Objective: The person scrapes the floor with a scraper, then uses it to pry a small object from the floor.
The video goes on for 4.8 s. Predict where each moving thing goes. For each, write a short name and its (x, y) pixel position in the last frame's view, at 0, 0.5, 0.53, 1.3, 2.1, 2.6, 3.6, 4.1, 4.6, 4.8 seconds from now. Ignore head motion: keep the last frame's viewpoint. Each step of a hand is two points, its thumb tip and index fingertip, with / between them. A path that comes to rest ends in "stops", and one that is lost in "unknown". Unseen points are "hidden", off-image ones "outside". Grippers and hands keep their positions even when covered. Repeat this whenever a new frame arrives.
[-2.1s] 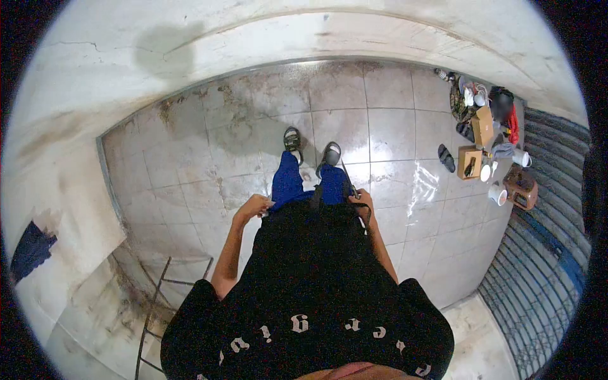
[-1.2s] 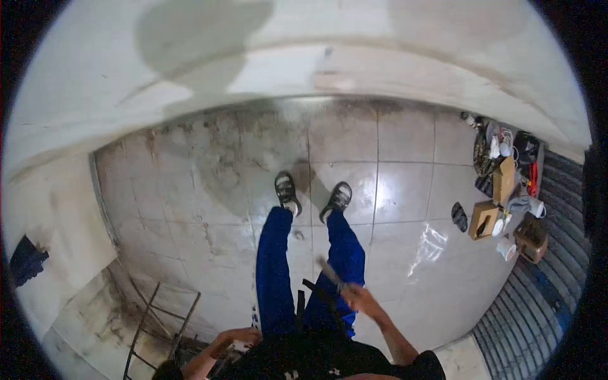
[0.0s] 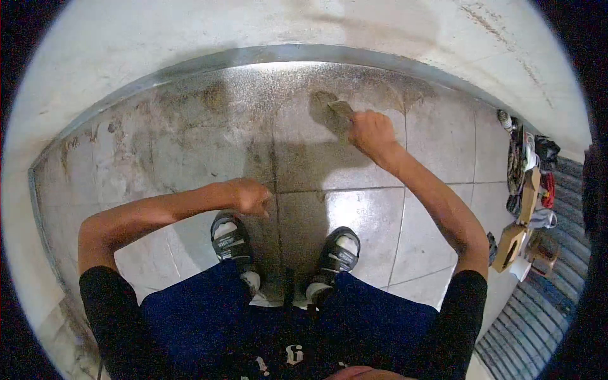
metal scraper with dark handle: (348, 114) (342, 105) (342, 104) (334, 102) (339, 107) (363, 101) (365, 100) (362, 100) stops
left hand: (265, 218)/(263, 206) (266, 213)/(258, 201) (264, 213)/(256, 201) (256, 215)/(247, 203) (248, 214)/(240, 204) (245, 212)/(237, 204) (243, 218)/(234, 205) (242, 221)/(234, 213) stops
right hand: (358, 132)/(361, 126) (351, 120)/(357, 121) (351, 119)/(356, 119) (347, 112)/(352, 112) (345, 120)/(353, 115) (370, 112)/(374, 113) (369, 110)/(374, 112) (366, 111)/(370, 111) (369, 107)/(371, 106) (368, 105)/(369, 103)

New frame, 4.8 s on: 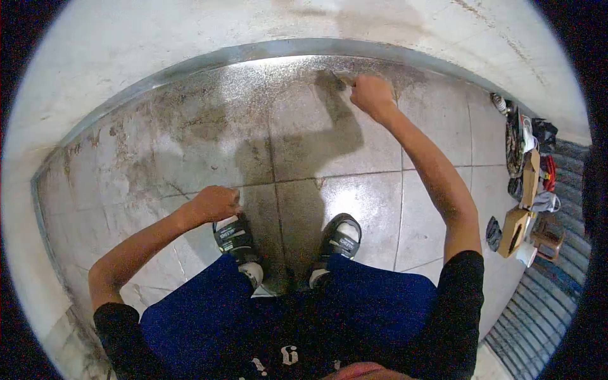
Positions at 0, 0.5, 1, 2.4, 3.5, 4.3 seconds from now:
metal scraper with dark handle: (349, 83) (346, 84) (346, 93) (379, 121) (405, 122) (393, 124)
left hand: (241, 211)/(231, 202) (257, 210)/(249, 202) (252, 215)/(243, 207) (353, 136)/(369, 105) (384, 133)/(395, 111) (389, 123)/(391, 110)
right hand: (356, 90)/(358, 89) (353, 92)/(355, 92) (352, 103)/(352, 101) (385, 130)/(381, 123) (401, 130)/(405, 126) (399, 125)/(398, 122)

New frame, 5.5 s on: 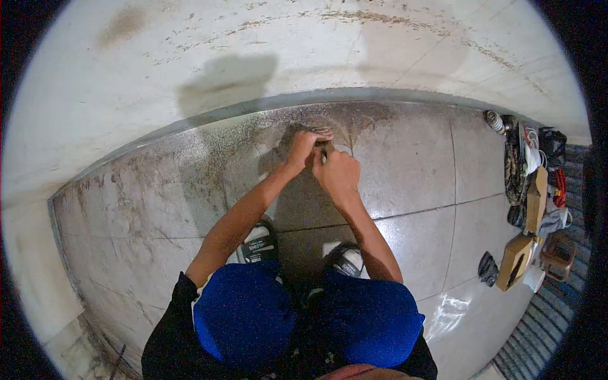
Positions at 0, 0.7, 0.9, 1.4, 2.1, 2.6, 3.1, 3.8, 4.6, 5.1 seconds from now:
metal scraper with dark handle: (324, 149) (323, 147) (320, 150) (314, 141) (303, 138) (302, 140) (298, 127) (307, 127) (315, 132) (310, 126)
left hand: (324, 149)/(332, 137) (324, 146)/(331, 136) (320, 144)/(329, 135) (314, 139)/(323, 129) (309, 131)/(316, 123) (307, 132)/(313, 126) (302, 118)/(310, 115) (314, 122)/(319, 116) (319, 129)/(326, 122) (316, 119)/(321, 114)
right hand: (320, 156)/(327, 156) (319, 153)/(326, 152) (316, 155)/(324, 155) (309, 149)/(316, 148) (298, 143)/(306, 141) (300, 147)/(305, 144) (295, 137)/(302, 140) (308, 139)/(313, 139) (315, 142)/(319, 135) (309, 140)/(314, 140)

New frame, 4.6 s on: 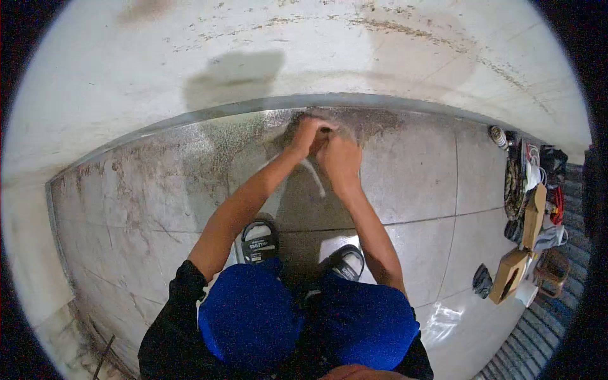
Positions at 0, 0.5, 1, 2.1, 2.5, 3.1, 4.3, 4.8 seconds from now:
metal scraper with dark handle: (326, 135) (321, 129) (326, 127) (338, 134) (335, 135) (333, 126) (359, 140) (340, 151)
left hand: (330, 132)/(337, 126) (328, 122)/(333, 118) (327, 123)/(336, 117) (338, 131)/(346, 124) (343, 128)/(344, 125) (334, 123)/(343, 116) (333, 152)/(322, 150) (331, 156)/(334, 134)
right hand: (326, 145)/(330, 139) (321, 143)/(325, 143) (329, 139)/(332, 136) (343, 144)/(342, 138) (339, 143)/(342, 136) (337, 136)/(337, 129) (366, 169)/(366, 141) (342, 182)/(345, 162)

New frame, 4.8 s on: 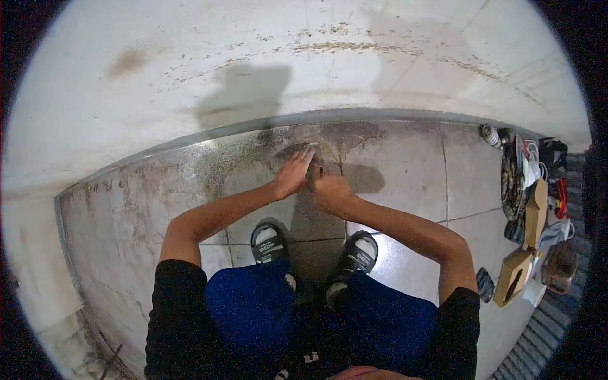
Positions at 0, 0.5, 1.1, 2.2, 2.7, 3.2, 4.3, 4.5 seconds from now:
metal scraper with dark handle: (317, 165) (307, 162) (304, 153) (309, 150) (312, 155) (307, 150) (294, 151) (288, 152)
left hand: (311, 171)/(313, 150) (305, 162)/(310, 152) (305, 157)/(305, 151) (300, 150)/(305, 140) (304, 156)/(305, 149) (303, 151)/(306, 144) (296, 154)/(294, 146) (295, 153)/(294, 146)
right hand: (319, 195)/(322, 176) (304, 177)/(309, 166) (304, 169)/(309, 162) (310, 165)/(311, 149) (311, 163)/(313, 154) (306, 161)/(310, 154) (294, 170)/(299, 154) (286, 170)/(290, 154)

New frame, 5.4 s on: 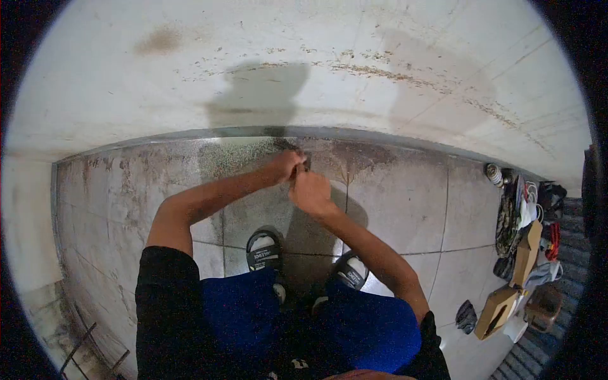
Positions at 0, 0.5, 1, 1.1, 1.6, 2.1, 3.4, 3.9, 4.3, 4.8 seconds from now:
metal scraper with dark handle: (301, 167) (299, 168) (300, 154) (303, 163) (303, 156) (309, 168) (316, 164) (320, 160) (325, 158) (327, 171)
left hand: (304, 167)/(312, 157) (302, 165)/(296, 164) (303, 162)/(301, 153) (303, 167)/(297, 161) (308, 155)/(304, 151) (310, 167)/(306, 163) (315, 164)/(317, 159) (322, 159)/(319, 157) (326, 157)/(329, 154) (328, 166)/(327, 163)
right hand: (297, 181)/(302, 168) (294, 180)/(300, 169) (295, 172)/(302, 161) (297, 178)/(305, 165) (300, 172)/(307, 163) (305, 182)/(311, 170) (314, 176)/(319, 166) (318, 173)/(324, 164) (322, 168)/(329, 161) (324, 178)/(330, 171)

